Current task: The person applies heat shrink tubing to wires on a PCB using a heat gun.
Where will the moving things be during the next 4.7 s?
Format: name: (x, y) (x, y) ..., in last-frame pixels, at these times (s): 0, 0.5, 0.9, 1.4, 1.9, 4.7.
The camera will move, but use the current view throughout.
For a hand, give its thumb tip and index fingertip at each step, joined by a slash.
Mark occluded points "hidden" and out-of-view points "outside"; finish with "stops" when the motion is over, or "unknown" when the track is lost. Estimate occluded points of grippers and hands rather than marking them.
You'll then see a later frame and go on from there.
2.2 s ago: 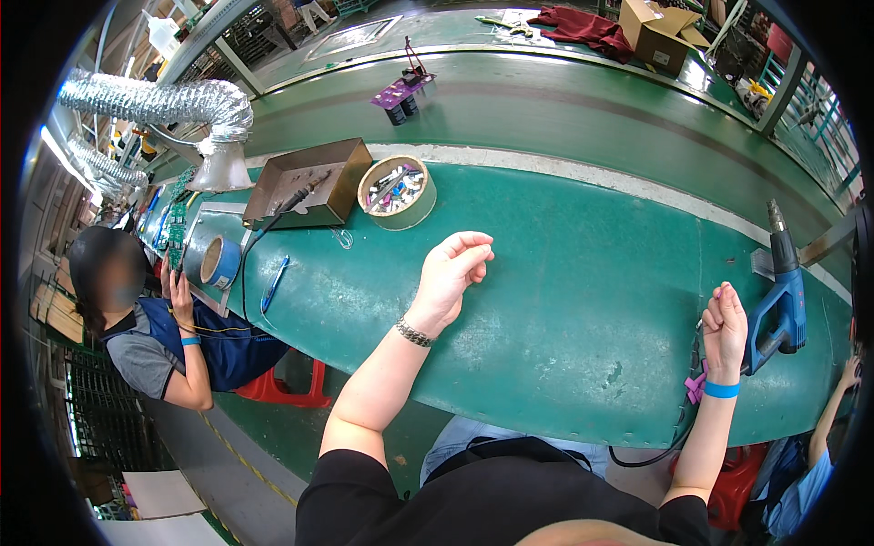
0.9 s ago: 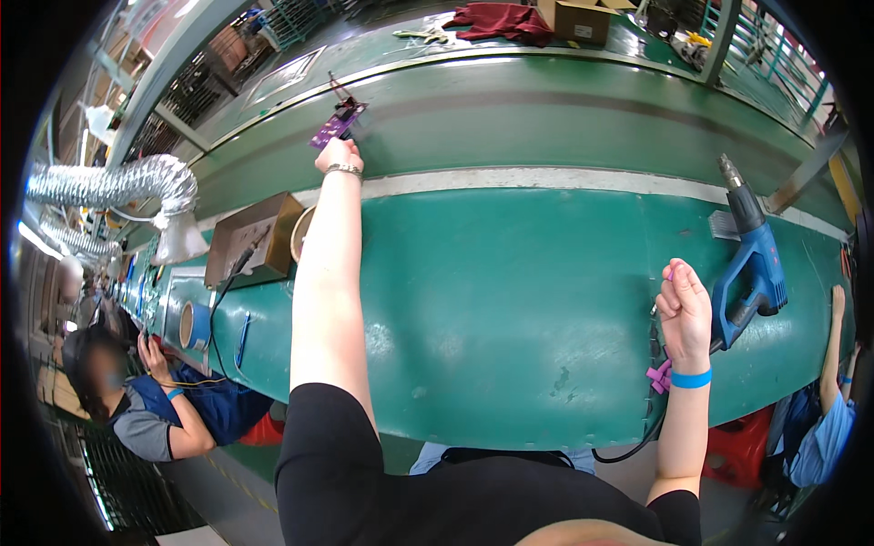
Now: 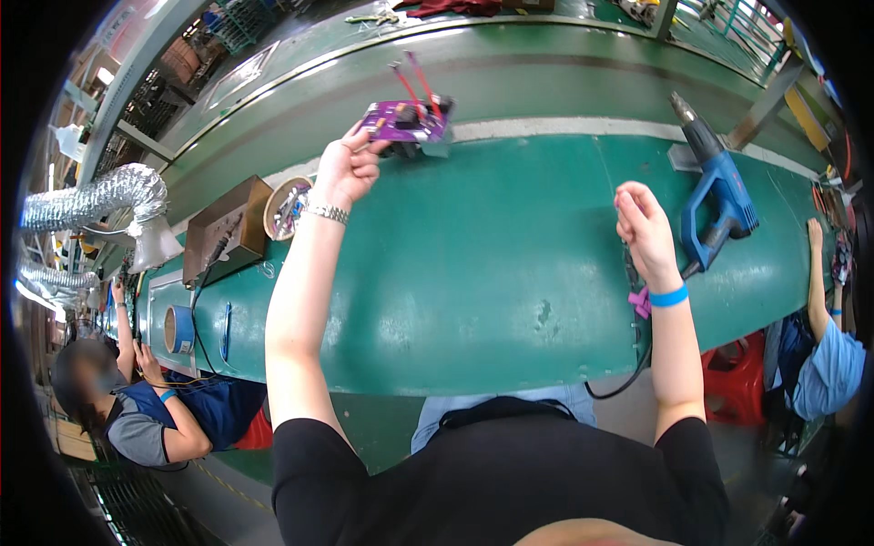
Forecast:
purple circuit board with red wires: (407, 124) (493, 211) (490, 220) stops
pink heat shrink tube: (610, 206) (578, 223) (517, 212) (501, 212) (494, 212) (494, 260)
pink heat shrink tube: hidden (619, 227) (571, 216) (562, 213) (562, 210) hidden
left hand: (363, 131)/(368, 117) (446, 180)/(444, 169) (446, 229)/(445, 202) (423, 244)/(428, 228) (418, 241)/(428, 229) (427, 246)/(436, 236)
right hand: (626, 192)/(618, 190) (588, 220)/(579, 199) (530, 211)/(525, 186) (523, 214)/(519, 187) (522, 208)/(521, 183) (521, 257)/(516, 242)

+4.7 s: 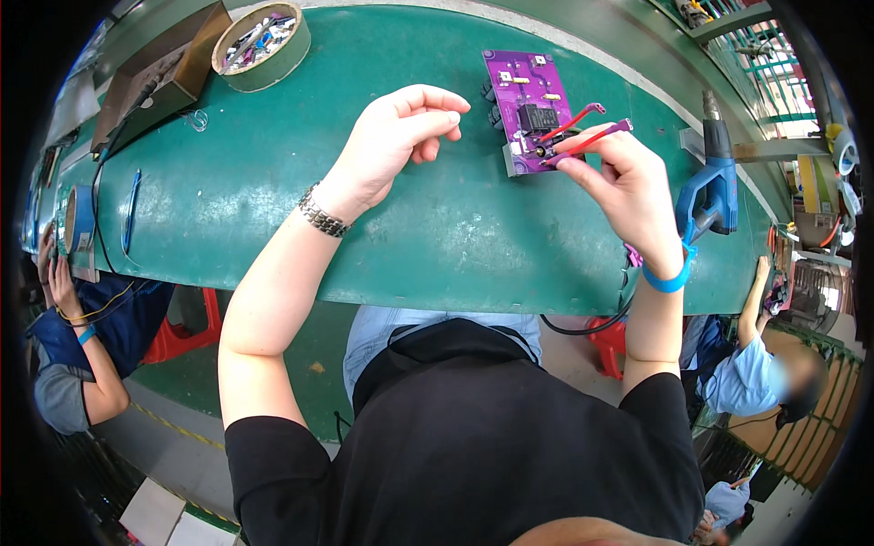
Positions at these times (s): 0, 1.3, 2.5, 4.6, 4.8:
purple circuit board with red wires: (529, 111) (529, 111) (545, 139) hidden (549, 139)
pink heat shrink tube: hidden (639, 99) (613, 67) (620, 76) (619, 77)
left hand: (453, 117)/(463, 109) (549, 117)/(572, 89) (581, 80)/(568, 81) unknown
right hand: (569, 167)/(569, 149) (655, 104)/(634, 74) (633, 71)/(622, 57) (636, 82)/(636, 71) (636, 84)/(633, 72)

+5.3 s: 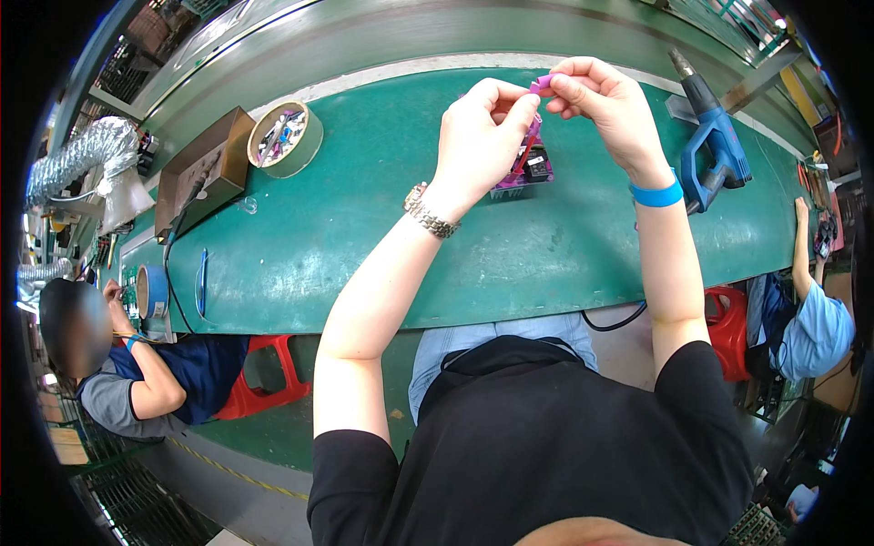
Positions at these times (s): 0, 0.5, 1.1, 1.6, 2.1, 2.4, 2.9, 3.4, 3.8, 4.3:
purple circuit board with red wires: (527, 154) (520, 155) (517, 153) (520, 156) (509, 141) (509, 141) (505, 140) (503, 132) (498, 97) (509, 94)
pink heat shrink tube: (544, 85) (532, 83) (523, 104) (526, 108) hidden hidden hidden hidden hidden hidden
left hand: (531, 102)/(525, 102) (525, 105)/(524, 87) (520, 111)/(514, 102) (523, 122)/(519, 108) (502, 151)/(501, 140) (498, 155)/(497, 145) (493, 155)/(492, 136) (477, 140)/(478, 129) (471, 101)/(463, 95) (491, 110)/(493, 91)
right hand: (558, 80)/(549, 76) (545, 91)/(541, 66) (554, 120)/(556, 98) (550, 132)/(545, 112) (551, 136)/(546, 122) (562, 139)/(558, 124) (537, 178)/(539, 161) (518, 184)/(525, 167) (693, 146)/(706, 141) (721, 161)/(715, 166)

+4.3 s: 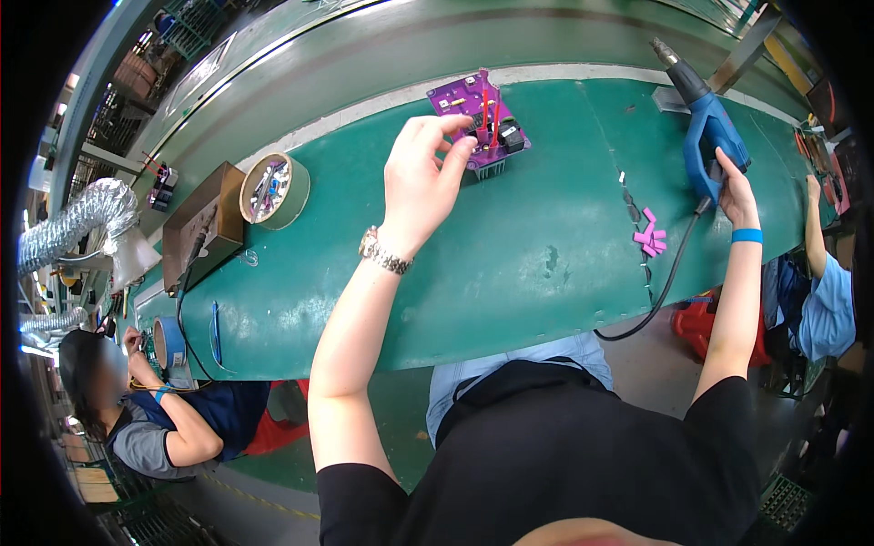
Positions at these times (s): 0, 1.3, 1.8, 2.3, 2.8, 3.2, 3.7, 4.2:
blue heat gun: (710, 126) (682, 183) (676, 198) (675, 191) (680, 202) (677, 205) (673, 202) (712, 149)
left hand: (465, 141)/(464, 121) (335, 187)/(334, 173) unknown
right hand: (717, 149)/(712, 154) (714, 298)/(722, 245) (706, 306)/(717, 256) (703, 304)/(717, 240) (704, 312)/(715, 255) (701, 313)/(712, 258) (698, 309)/(707, 254) (738, 254)/(738, 216)

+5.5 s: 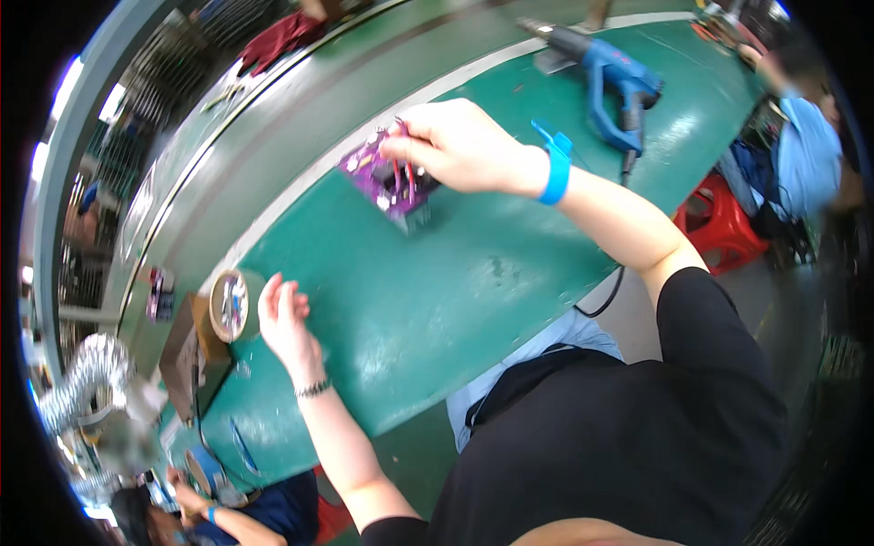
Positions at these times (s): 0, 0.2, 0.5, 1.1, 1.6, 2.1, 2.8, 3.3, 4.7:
purple circuit board with red wires: (392, 177) (527, 202) (717, 108) (670, 73) stops
purple circuit board with red wires: (160, 295) (160, 295) (160, 295) (160, 295) (160, 295) (179, 279) (268, 202) (364, 222) (317, 233)
pink heat shrink tube: (538, 181) (573, 178) hidden hidden hidden hidden hidden hidden hidden
pink heat shrink tube: (512, 177) (546, 175) hidden hidden hidden hidden hidden hidden hidden
left hand: (285, 288)/(277, 277) (281, 297)/(275, 285) (286, 287)/(282, 276) (275, 274)/(270, 263) (158, 264)/(160, 265) (150, 255)/(155, 256) (199, 197)/(209, 194) (333, 224)/(342, 215) (378, 219)/(371, 210)
right hand: (392, 145)/(406, 147) (560, 79)/(548, 101) (735, 43)/(735, 52) (703, 64)/(704, 54) (595, 213)/(590, 194) (596, 239)/(591, 217) (598, 202)/(591, 185) (594, 206)/(590, 192) (375, 174)/(363, 174)

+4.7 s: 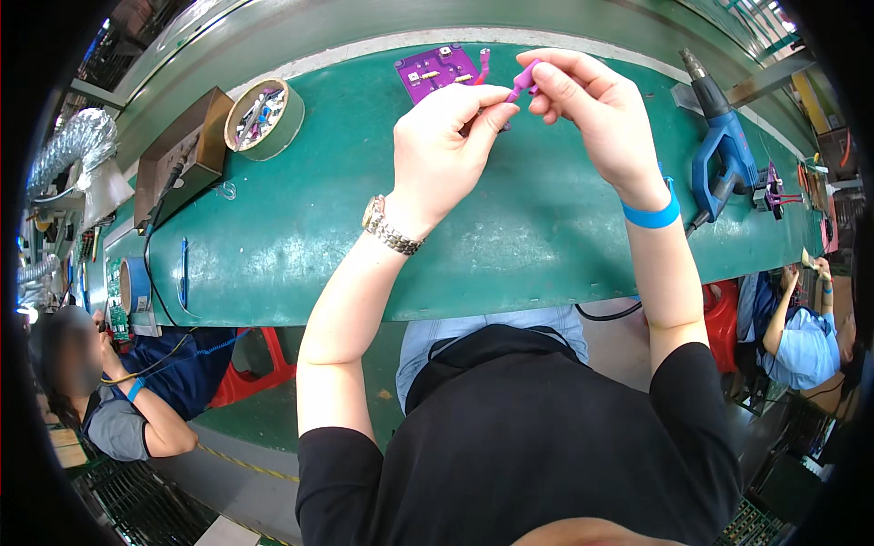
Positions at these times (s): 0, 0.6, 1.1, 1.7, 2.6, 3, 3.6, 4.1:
purple circuit board with red wires: (444, 79) (442, 77) (451, 95) (451, 94) (451, 97) (451, 96) (447, 95) (459, 97)
pink heat shrink tube: (526, 78) (490, 113) hidden hidden hidden hidden hidden hidden
pink heat shrink tube: hidden hidden hidden (495, 39) (500, 73) (500, 75) (474, 104) hidden
left hand: (507, 109)/(504, 97) (482, 117)/(488, 105) (467, 131)/(465, 124) (471, 132)/(467, 122) (429, 106)/(428, 84) (450, 117)/(451, 92) (453, 112)/(453, 92) (456, 111)/(453, 104)
right hand: (545, 69)/(523, 62) (494, 124)/(490, 107) (536, 83)/(518, 74) (514, 27)/(497, 19) (507, 81)/(497, 65) (512, 86)/(500, 72) (485, 110)/(479, 95) (681, 97)/(676, 74)

